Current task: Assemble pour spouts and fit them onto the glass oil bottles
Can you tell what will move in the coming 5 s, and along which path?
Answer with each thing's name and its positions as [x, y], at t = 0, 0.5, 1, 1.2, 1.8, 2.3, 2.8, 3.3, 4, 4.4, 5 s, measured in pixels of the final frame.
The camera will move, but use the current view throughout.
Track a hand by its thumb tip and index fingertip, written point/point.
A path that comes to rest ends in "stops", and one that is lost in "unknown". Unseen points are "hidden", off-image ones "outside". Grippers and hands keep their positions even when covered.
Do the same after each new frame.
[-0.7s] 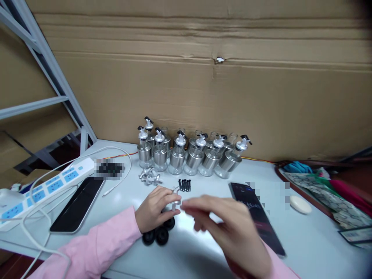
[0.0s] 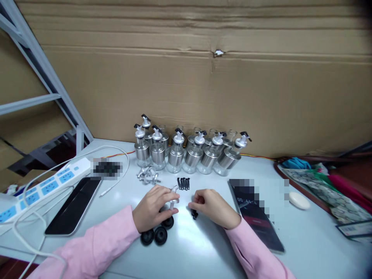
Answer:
silver pour spout: [173, 200] [172, 198] [175, 200] [175, 203] [178, 199] [177, 199] [179, 199] [190, 188] [182, 202] [186, 200] [188, 196]
black ribbed rubber stopper: [168, 222] [168, 222] [168, 222] [168, 222] [168, 222] [168, 222] [168, 222] [168, 220] [169, 193] [175, 193] [175, 194]
small black spout cap: hidden [189, 189] [190, 186] [189, 187] [184, 189] [185, 191] [187, 192] [197, 182] hidden hidden hidden
left hand: [176, 209]/[179, 198] [175, 208]/[178, 197] [178, 212]/[181, 200] [178, 215]/[182, 203] [177, 212]/[179, 199] [177, 211]/[179, 198] [176, 211]/[179, 199] [172, 220]/[172, 214] [165, 193]/[165, 195] [169, 198]/[174, 193] [171, 197]/[172, 197]
right hand: [189, 202]/[194, 207] [188, 187]/[192, 191] [189, 184]/[192, 187] [189, 185]/[190, 187] [186, 191]/[183, 187] [185, 193]/[188, 191] [189, 191]/[178, 191] [198, 181]/[191, 182] [190, 191]/[181, 196] [193, 188]/[185, 192] [195, 184]/[185, 188]

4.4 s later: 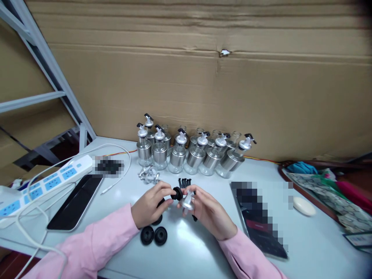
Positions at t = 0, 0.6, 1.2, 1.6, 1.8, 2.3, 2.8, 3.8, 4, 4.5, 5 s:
silver pour spout: [188, 201] [190, 198] [186, 190] [184, 193] [178, 192] [180, 192] [180, 196] [178, 200] [179, 199] [175, 205] [176, 204]
black ribbed rubber stopper: [177, 194] [177, 195] [178, 197] [180, 198] [176, 197] [177, 199] [179, 204] [178, 207] [179, 207] [175, 212] [176, 211]
left hand: [170, 199]/[175, 194] [173, 198]/[173, 198] [174, 202]/[173, 200] [172, 204]/[176, 194] [171, 205]/[179, 185] [173, 208]/[180, 186] [176, 213]/[182, 194] [176, 218]/[179, 198] [172, 215]/[177, 199] [169, 219]/[171, 211] [169, 217]/[169, 214]
right hand: [195, 190]/[187, 194] [197, 185]/[187, 190] [198, 186]/[189, 184] [193, 189]/[186, 185] [185, 198]/[182, 186] [177, 211]/[180, 195] [182, 212]/[180, 198] [183, 219]/[180, 201] [184, 219]/[181, 201] [183, 221]/[178, 206] [184, 221]/[177, 207]

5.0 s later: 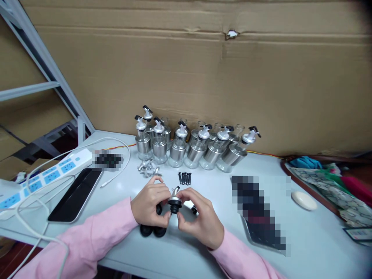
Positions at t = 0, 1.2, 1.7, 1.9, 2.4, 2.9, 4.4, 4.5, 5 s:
silver pour spout: [175, 198] [175, 193] [174, 191] [175, 194] [178, 189] [177, 188] [174, 199] [177, 196] [170, 193]
black ribbed rubber stopper: [174, 206] [183, 193] [181, 192] [182, 195] [183, 194] [176, 194] [175, 207] [175, 204] [163, 200]
small black spout cap: [178, 187] hidden hidden hidden hidden hidden hidden hidden [170, 181]
left hand: [168, 211]/[168, 209] [171, 195]/[177, 189] [171, 194]/[174, 190] [173, 195]/[174, 194] [171, 191]/[174, 183] [174, 201]/[177, 188] [168, 210]/[171, 206] [170, 209]/[175, 200] [163, 203]/[171, 197]
right hand: [183, 215]/[176, 202] [183, 197]/[183, 191] [181, 197]/[180, 191] [183, 199]/[181, 194] [184, 198]/[184, 194] [184, 201]/[179, 188] [182, 214]/[181, 206] [181, 210]/[182, 204] [187, 193]/[185, 186]

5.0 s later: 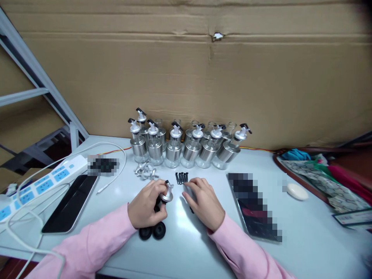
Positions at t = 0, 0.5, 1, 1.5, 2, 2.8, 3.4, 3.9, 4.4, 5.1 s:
silver pour spout: [167, 194] [167, 194] [169, 195] [175, 198] [174, 195] [175, 195] [177, 198] stops
black ribbed rubber stopper: [161, 201] [161, 203] [163, 203] [172, 205] [170, 202] [172, 202] stops
small black spout cap: [167, 182] [168, 184] [172, 183] [176, 186] [174, 183] [174, 182] hidden hidden hidden hidden
black plastic spout lever: [185, 177] [188, 183] [187, 186] [184, 187] stops
left hand: [161, 204]/[168, 197] [158, 208]/[169, 203] [161, 205]/[175, 196] [167, 208]/[179, 199] [167, 204]/[178, 196] [168, 204]/[177, 195] [168, 206]/[179, 198] stops
right hand: [185, 193]/[183, 186] [194, 189]/[192, 191] [192, 190]/[192, 192] [186, 190]/[187, 193] [186, 191]/[187, 194] [184, 194]/[185, 197] [188, 191]/[188, 193] [185, 193]/[187, 196] [185, 193]/[184, 189] [187, 192]/[185, 192]

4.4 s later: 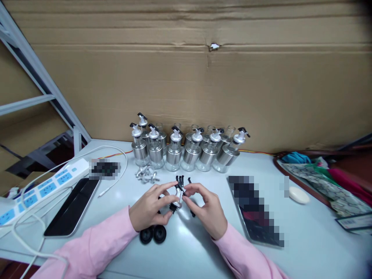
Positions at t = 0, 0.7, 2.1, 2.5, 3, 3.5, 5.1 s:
black ribbed rubber stopper: [173, 207] [173, 207] [168, 206] [166, 203] [167, 204] [169, 209] [174, 215]
left hand: [168, 208]/[179, 200] [167, 208]/[179, 201] [162, 208]/[173, 199] [161, 209]/[173, 198] [162, 206]/[173, 197] [164, 212]/[175, 203] [171, 217]/[176, 208]
right hand: [185, 196]/[184, 192] [187, 195]/[185, 195] [182, 200]/[181, 197] [185, 192]/[180, 193] [186, 193]/[181, 187] [183, 195]/[179, 206] [183, 200]/[175, 204]

